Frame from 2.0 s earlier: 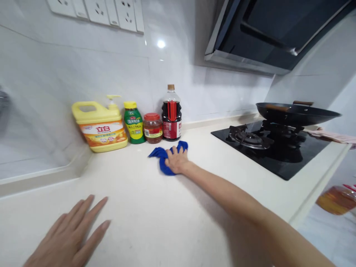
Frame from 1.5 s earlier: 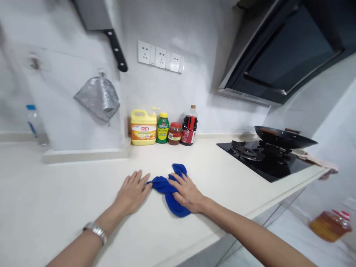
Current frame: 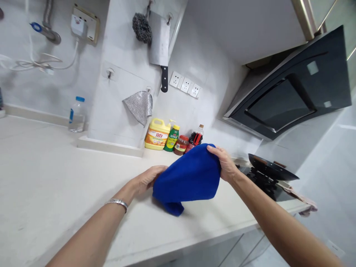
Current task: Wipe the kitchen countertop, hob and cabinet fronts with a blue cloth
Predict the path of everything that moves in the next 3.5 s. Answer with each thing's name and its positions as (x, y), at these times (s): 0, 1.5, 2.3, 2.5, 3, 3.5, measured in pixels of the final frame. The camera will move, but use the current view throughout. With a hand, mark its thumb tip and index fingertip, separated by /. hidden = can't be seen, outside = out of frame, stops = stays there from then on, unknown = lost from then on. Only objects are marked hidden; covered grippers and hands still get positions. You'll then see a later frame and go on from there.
blue cloth: (188, 178) (168, 230) (156, 203) (171, 193) (177, 199) (199, 206)
left hand: (172, 171)/(172, 176) (127, 253)/(150, 244) (135, 204)/(125, 215) (149, 176)/(137, 185) (183, 121)/(154, 130) (182, 170)/(170, 152)

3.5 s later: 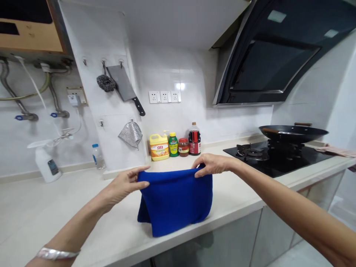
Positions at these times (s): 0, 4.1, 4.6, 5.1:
blue cloth: (176, 200) (169, 197) (167, 197) (174, 205)
right hand: (194, 176)/(192, 174) (157, 208)/(153, 197) (155, 208)/(152, 197) (165, 219)/(157, 205)

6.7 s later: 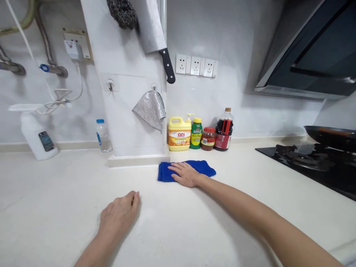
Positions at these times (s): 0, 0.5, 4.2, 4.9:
blue cloth: (185, 171) (193, 159) (282, 177) (198, 192)
right hand: (171, 176)/(168, 168) (179, 159)/(178, 154) (258, 169)/(259, 164) (178, 198)/(177, 182)

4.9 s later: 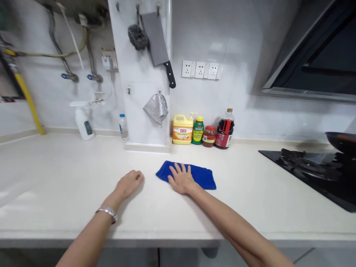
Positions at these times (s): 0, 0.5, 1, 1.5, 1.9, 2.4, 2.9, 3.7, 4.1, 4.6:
blue cloth: (186, 176) (215, 218) (179, 224) (87, 211) (103, 170) (146, 157) (185, 162) (185, 218) (143, 216) (103, 220)
left hand: (143, 175)/(143, 179) (60, 215)/(66, 201) (52, 210)/(53, 196) (54, 209)/(58, 197) (53, 204)/(48, 197) (49, 204)/(43, 196) (51, 201)/(46, 194) (52, 202)/(50, 193) outside/(6, 213) outside
right hand: (169, 176)/(172, 166) (188, 231)/(182, 207) (157, 246)/(153, 218) (55, 232)/(63, 211) (81, 176)/(86, 168) (130, 162)/(131, 157) (170, 163)/(170, 157) (157, 225)/(159, 203) (123, 239)/(120, 216) (59, 245)/(71, 217)

